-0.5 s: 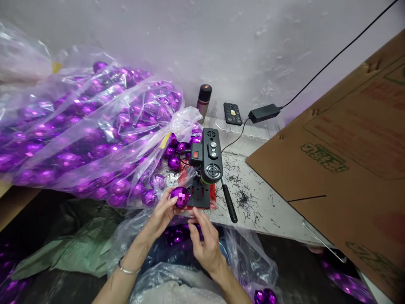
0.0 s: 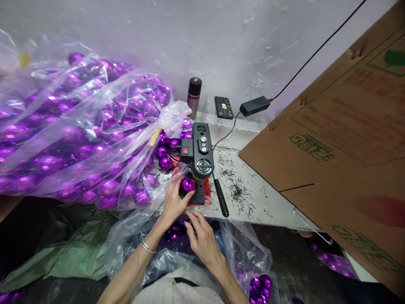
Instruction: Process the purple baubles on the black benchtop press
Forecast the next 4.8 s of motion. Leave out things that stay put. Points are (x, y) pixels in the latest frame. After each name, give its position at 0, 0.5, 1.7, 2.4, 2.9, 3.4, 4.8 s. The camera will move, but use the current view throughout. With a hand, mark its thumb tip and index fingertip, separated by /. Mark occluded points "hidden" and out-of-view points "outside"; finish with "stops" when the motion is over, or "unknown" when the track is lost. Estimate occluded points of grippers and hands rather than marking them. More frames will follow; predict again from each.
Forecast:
black press lever handle: (221, 198) (221, 198) (214, 205) (216, 204) (219, 203) (220, 202) (217, 205)
purple faceted bauble: (187, 185) (193, 183) (192, 184) (192, 187) (192, 260) hidden hidden
purple faceted bauble: (165, 162) (165, 162) (165, 162) (165, 162) (165, 162) (167, 172) (192, 185)
left hand: (192, 189)/(185, 177) (198, 190)/(192, 175) (198, 192)/(193, 177) (198, 188)/(193, 173) (177, 179)/(175, 166) (173, 162)/(170, 157) (198, 190)/(192, 175)
right hand: (189, 223)/(183, 212) (218, 211)/(223, 195) (212, 207)/(206, 209) (214, 197)/(205, 204) (216, 193)/(207, 205) (216, 191)/(209, 206) (213, 198)/(206, 207)

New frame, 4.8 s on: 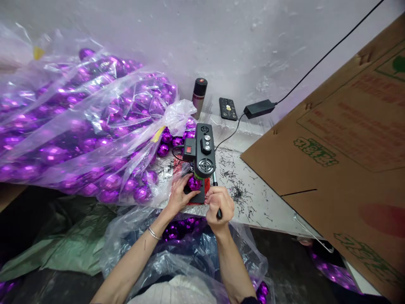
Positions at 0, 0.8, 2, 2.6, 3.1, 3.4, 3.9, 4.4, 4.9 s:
black press lever handle: (218, 203) (214, 205) (221, 201) (226, 196) (226, 198) (225, 200) (224, 202) (216, 206) (211, 203)
purple faceted bauble: (194, 183) (194, 184) (187, 224) hidden hidden hidden hidden hidden hidden
purple faceted bauble: (163, 149) (163, 149) (167, 149) (184, 183) (194, 182) stops
left hand: (198, 190)/(193, 174) (199, 190)/(193, 175) (171, 155)/(170, 147) (190, 186)/(182, 174) (196, 188)/(191, 175) (196, 188)/(192, 173) (198, 190)/(194, 176) stops
right hand: (214, 196)/(206, 205) (213, 203)/(205, 207) (218, 191)/(210, 205) (221, 183)/(213, 200) (221, 186)/(212, 202) (220, 189)/(212, 203) (218, 192)/(211, 206) (215, 204)/(205, 208) (212, 204)/(204, 209)

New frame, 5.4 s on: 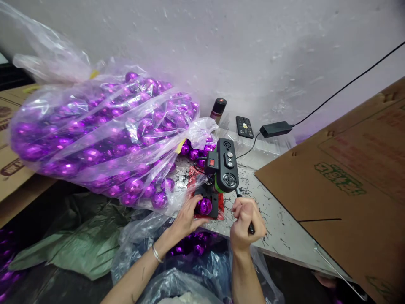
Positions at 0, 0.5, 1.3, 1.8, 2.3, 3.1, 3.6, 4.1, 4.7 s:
black press lever handle: (247, 217) (242, 219) (240, 219) (240, 220) (243, 218) (243, 217) (243, 220) (234, 221) (234, 221)
purple faceted bauble: (204, 206) (200, 261) stops
purple faceted bauble: hidden hidden (183, 156) (191, 170) (188, 169) (205, 192) (208, 196) stops
left hand: (208, 220)/(204, 197) (174, 172)/(179, 163) (190, 160)/(184, 151) (194, 175)/(195, 162) (193, 170)/(187, 164) (207, 200)/(203, 187) (211, 204)/(208, 188) stops
right hand: (245, 204)/(233, 220) (240, 209)/(229, 222) (237, 209)/(228, 222) (237, 208)/(228, 222) (240, 205)/(230, 218) (239, 207)/(229, 219) (238, 209)/(228, 220) (234, 217)/(222, 223) (234, 217)/(223, 223)

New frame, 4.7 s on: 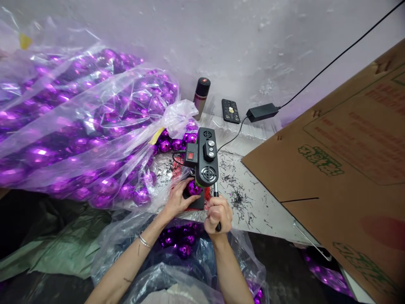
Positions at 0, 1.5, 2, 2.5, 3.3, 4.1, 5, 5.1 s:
black press lever handle: (217, 214) (224, 214) (220, 213) (221, 214) (225, 213) stops
purple faceted bauble: (194, 188) (193, 210) hidden hidden hidden hidden hidden hidden
purple faceted bauble: hidden hidden hidden (169, 158) (182, 189) (189, 184) (192, 187) (189, 191)
left hand: (197, 195)/(193, 179) (189, 209)/(184, 188) unknown
right hand: (216, 210)/(206, 217) (221, 202)/(210, 214) (218, 204)/(207, 216) (218, 202)/(209, 216) (220, 201)/(210, 214) (224, 195)/(214, 211) (222, 200)/(212, 214) (222, 199)/(212, 213)

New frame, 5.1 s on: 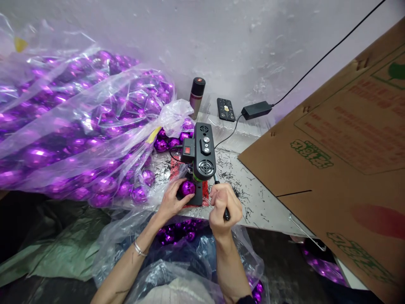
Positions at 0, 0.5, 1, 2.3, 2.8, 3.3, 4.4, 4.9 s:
purple faceted bauble: (187, 188) (174, 200) (173, 198) (270, 266) hidden hidden hidden hidden
purple faceted bauble: hidden hidden hidden hidden hidden hidden (161, 144) (182, 181)
left hand: (194, 194)/(188, 182) (169, 195)/(174, 191) (168, 191)/(175, 188) (151, 187)/(150, 190) unknown
right hand: (218, 192)/(210, 207) (220, 190)/(210, 206) (221, 191)/(209, 206) (257, 264)/(275, 261) unknown

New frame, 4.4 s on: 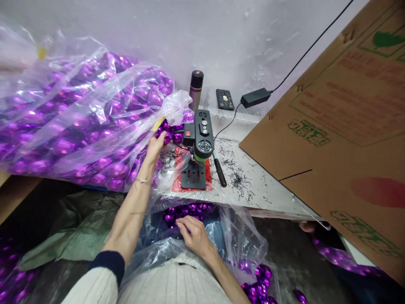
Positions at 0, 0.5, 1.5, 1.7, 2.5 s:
black press lever handle: (220, 172) (220, 172) (220, 172) (220, 172) (214, 185)
purple faceted bauble: (164, 135) (186, 169) (193, 172) (193, 172) (196, 174)
left hand: (165, 131)/(166, 133) (189, 169)/(185, 161) (197, 177)/(192, 165) (198, 175)/(192, 164) (201, 178)/(194, 166)
right hand: (179, 224)/(173, 225) (184, 221)/(178, 222) (199, 212)/(192, 212) (217, 196)/(219, 183) (212, 186)/(205, 191)

